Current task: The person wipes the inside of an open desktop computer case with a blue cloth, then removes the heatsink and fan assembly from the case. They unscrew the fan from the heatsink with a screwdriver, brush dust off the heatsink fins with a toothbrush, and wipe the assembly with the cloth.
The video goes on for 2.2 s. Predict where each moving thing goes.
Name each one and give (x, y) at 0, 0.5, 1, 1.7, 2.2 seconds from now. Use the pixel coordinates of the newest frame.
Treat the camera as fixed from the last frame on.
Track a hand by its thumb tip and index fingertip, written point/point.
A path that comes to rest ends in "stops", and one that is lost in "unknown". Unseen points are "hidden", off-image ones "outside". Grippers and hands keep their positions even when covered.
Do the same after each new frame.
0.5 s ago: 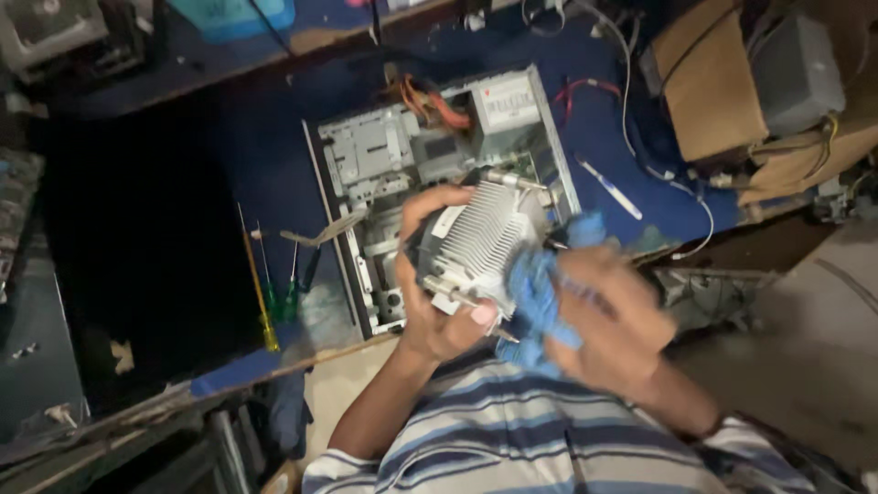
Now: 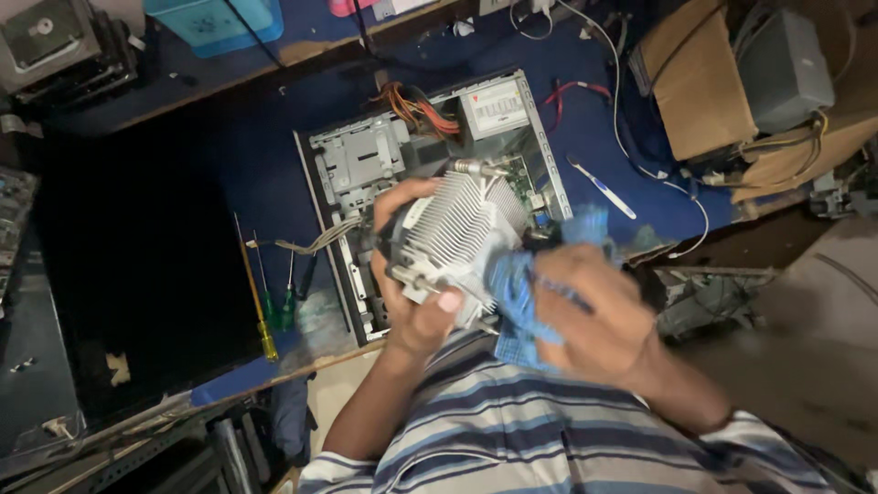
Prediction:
silver heatsink with black fan: (453, 240) (462, 240) (464, 253) (433, 211) (441, 239)
blue checked cloth: (528, 295) (583, 327) (565, 267) (549, 247) (548, 229)
left hand: (457, 289)/(434, 185) (468, 294)/(443, 189) (518, 309)/(449, 209) (447, 272)/(406, 162) (439, 308)/(426, 190)
right hand: (525, 305)/(529, 278) (579, 314)/(608, 286) (544, 265)/(546, 247) (509, 268)/(508, 254) (525, 251)/(518, 243)

